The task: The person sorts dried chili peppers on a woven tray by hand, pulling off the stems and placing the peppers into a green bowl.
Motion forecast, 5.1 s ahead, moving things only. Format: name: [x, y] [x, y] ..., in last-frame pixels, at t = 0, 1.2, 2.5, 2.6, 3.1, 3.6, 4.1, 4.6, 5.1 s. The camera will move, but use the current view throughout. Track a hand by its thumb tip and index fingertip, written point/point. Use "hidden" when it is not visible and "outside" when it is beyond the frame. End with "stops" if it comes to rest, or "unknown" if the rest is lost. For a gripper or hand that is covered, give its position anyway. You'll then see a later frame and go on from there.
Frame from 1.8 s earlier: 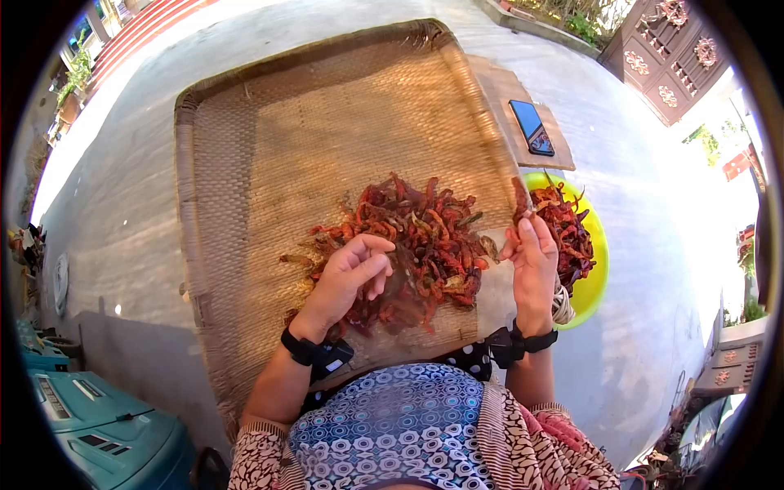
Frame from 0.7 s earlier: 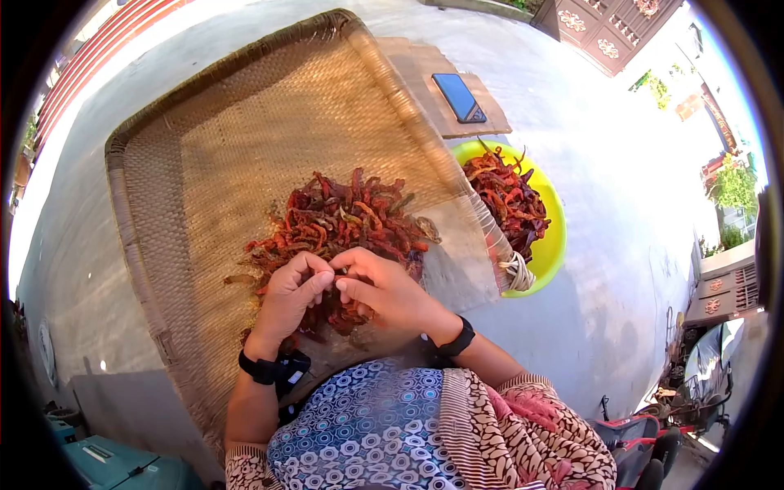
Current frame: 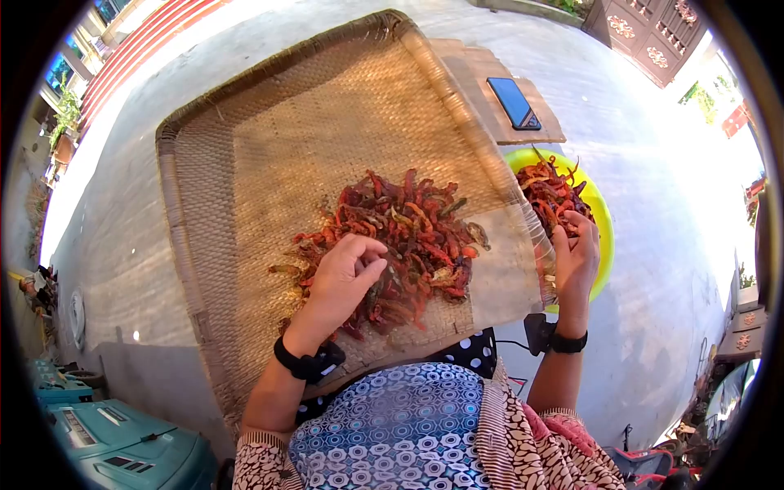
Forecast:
brown dried chili: hidden hidden [467, 278] [532, 236] hidden hidden hidden hidden hidden
small orange dried chili: hidden hidden hidden hidden [450, 274] [450, 281] [479, 254] hidden hidden
small brownish dried chili: hidden hidden hidden hidden hidden hidden hidden [416, 280] [507, 225]
left hand: [383, 266]/[380, 251] [415, 248]/[404, 242] [430, 304]/[428, 299] [402, 295]/[399, 283] [369, 304]/[367, 286] [405, 304]/[400, 278] [408, 297]/[407, 276] [405, 289]/[401, 282] [396, 286]/[395, 275]
right hand: [561, 229]/[568, 216] [572, 250]/[572, 244] [493, 283]/[484, 280] [544, 251]/[534, 247] [462, 282]/[460, 265] [454, 289]/[456, 278] [494, 251]/[488, 242] [436, 287]/[434, 270] [517, 229]/[508, 226]

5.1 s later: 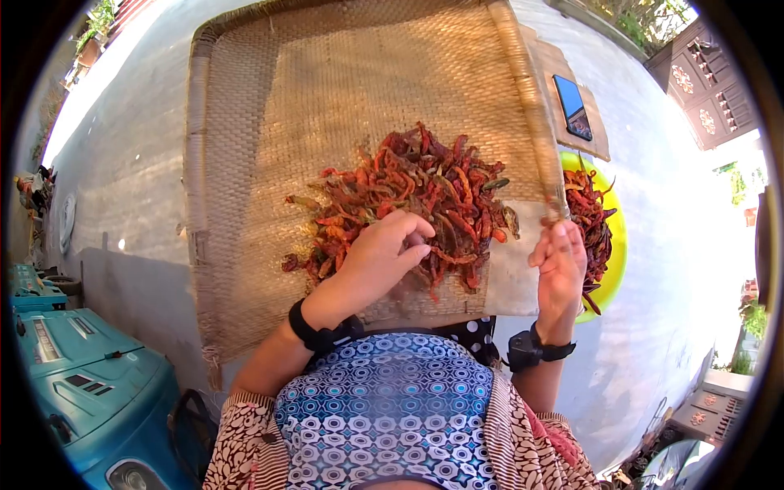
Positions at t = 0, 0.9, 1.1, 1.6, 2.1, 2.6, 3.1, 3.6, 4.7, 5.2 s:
slender orange-red dried chili: hidden [503, 211] [622, 198] hidden hidden hidden hidden hidden hidden hidden
heap of dried red chilies: [407, 202] [407, 202] [407, 202] [407, 202] [407, 202] [412, 214] [416, 222] stops
left hand: [428, 249]/[428, 237] [415, 234]/[418, 223] [409, 225]/[411, 212] [408, 230]/[407, 219] [406, 230]/[405, 219] [388, 194]/[387, 177] [409, 180]/[413, 150] [375, 223]/[384, 206] [383, 224]/[384, 201] [425, 213]/[421, 204]
right hand: [560, 229]/[551, 223] [533, 226]/[528, 223] [605, 210]/[595, 200] [503, 194]/[503, 179] [579, 172]/[593, 156] [414, 162]/[425, 139] [415, 164]/[410, 142] [413, 243]/[403, 228] [554, 204]/[549, 200] [528, 234]/[520, 224]

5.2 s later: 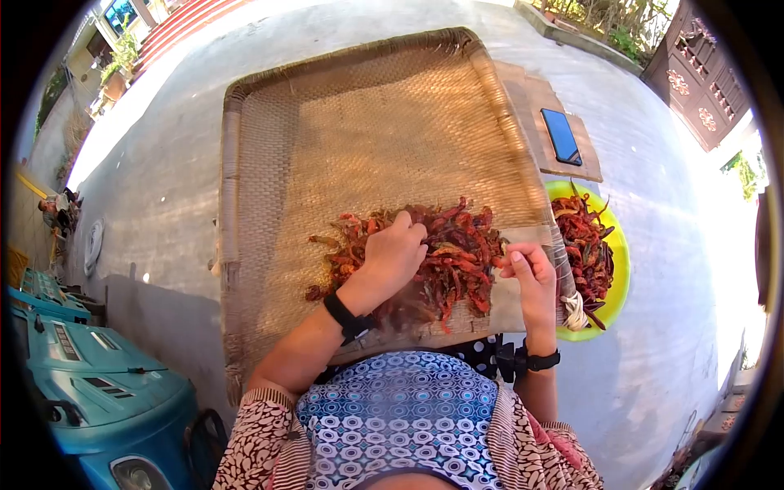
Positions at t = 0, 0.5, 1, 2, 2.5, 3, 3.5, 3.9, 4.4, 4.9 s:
left hand: [425, 245]/[422, 237] [430, 268]/[428, 260] [416, 214]/[416, 204] [410, 222]/[414, 216] [414, 242]/[410, 233] [415, 239]/[419, 238] [414, 246]/[415, 229] [416, 241]/[415, 234] [425, 256]/[427, 244] [427, 259]/[424, 253]
right hand: [515, 255]/[508, 248] [468, 266]/[465, 262] [578, 238]/[565, 226] [447, 238]/[444, 239] [603, 248]/[588, 232] [424, 254]/[422, 248] [576, 232]/[554, 221] [474, 251]/[468, 248] [488, 237]/[480, 242] [502, 248]/[490, 257]

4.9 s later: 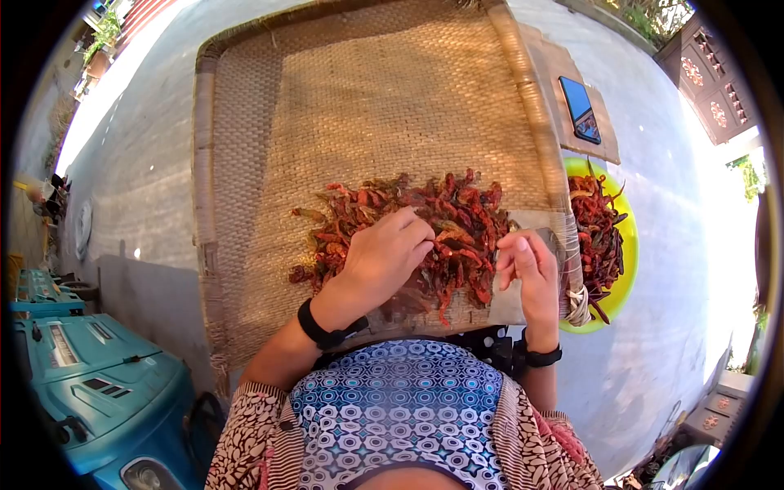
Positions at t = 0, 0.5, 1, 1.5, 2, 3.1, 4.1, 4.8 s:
long orange dried chili: [456, 235] [456, 235] [465, 238] [508, 215] hidden hidden hidden hidden
left hand: [430, 246]/[426, 239] [432, 254]/[431, 230] [430, 242]/[427, 234] [432, 243]/[432, 227] [435, 248]/[445, 234] [439, 263]/[444, 252] [435, 260]/[438, 250] [436, 255]/[441, 241]
right hand: [517, 239]/[502, 246] [472, 268]/[469, 286] [541, 234]/[524, 232] [540, 229]/[514, 240] [510, 241]/[503, 231] [500, 249]/[497, 240] [601, 236]/[582, 218] [484, 254]/[488, 247]

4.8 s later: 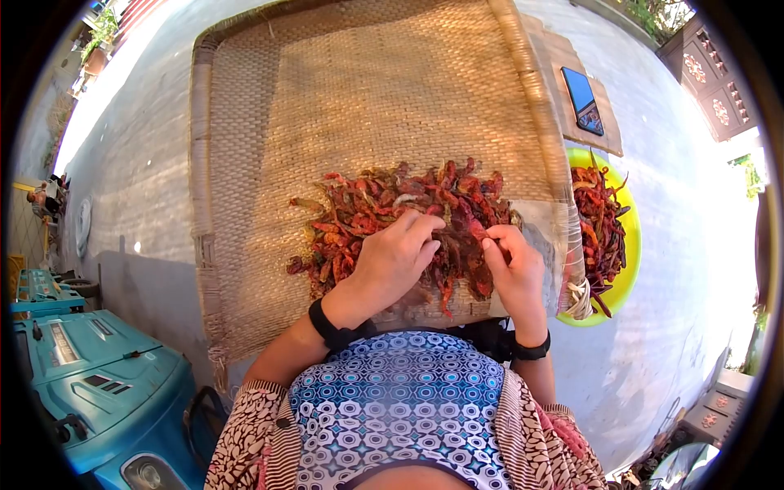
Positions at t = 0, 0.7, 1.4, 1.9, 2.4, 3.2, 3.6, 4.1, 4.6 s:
broad red dried chili: [473, 228] [451, 248] [587, 207] hidden hidden hidden hidden hidden hidden
slender brown dried chili: hidden hidden hidden hidden hidden [364, 192] [421, 231] [447, 231] hidden
short orange-red dried chili: hidden hidden hidden hidden hidden [346, 172] [397, 204] [406, 214] [415, 225]
left hand: [436, 245]/[441, 231] [441, 245]/[443, 233] [357, 199]/[353, 184] [348, 200]/[351, 176] [351, 202]/[350, 191] [350, 199]/[349, 188] [394, 237]/[396, 224] [409, 246]/[406, 235] [404, 243]/[403, 231]
right hand: [486, 244]/[489, 237] [459, 258]/[459, 251] [588, 217]/[589, 208] [575, 222]/[583, 207] [511, 228]/[511, 215] [479, 237]/[476, 228] [443, 249]/[440, 238] [459, 238]/[447, 240] [598, 224]/[581, 211]

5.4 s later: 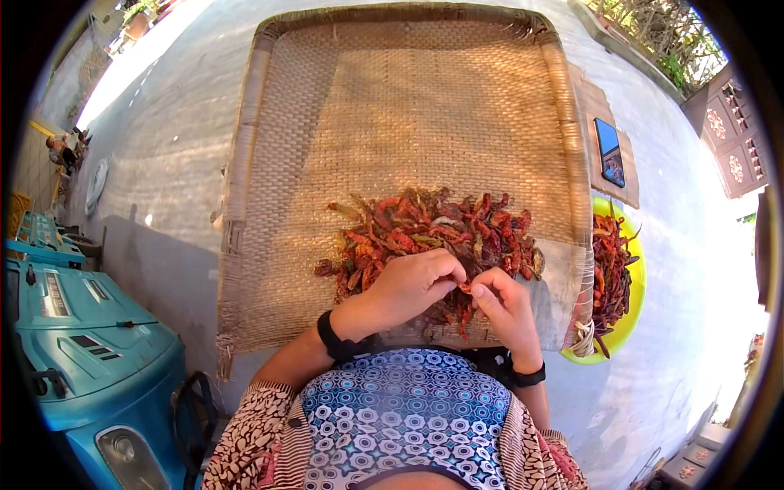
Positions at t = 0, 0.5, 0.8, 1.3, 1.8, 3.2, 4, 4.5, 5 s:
mottled reddish dried chili: hidden hidden hidden hidden [404, 226] [434, 271] [466, 249] [552, 230] hidden
left hand: [454, 286]/[459, 277] [375, 208]/[385, 197] [367, 209]/[378, 197] [366, 218]/[370, 204] [384, 215]/[388, 208] [421, 253]/[425, 245] [420, 255]/[422, 245] [419, 256]/[423, 246] [422, 265]/[429, 251]
right hand: [475, 286]/[472, 291] [622, 263]/[605, 260] [619, 275]/[608, 260] [576, 260]/[568, 252] [521, 256]/[514, 252] [442, 287]/[439, 281] [470, 269]/[469, 265] [549, 251]/[543, 246] [543, 253]/[541, 241]

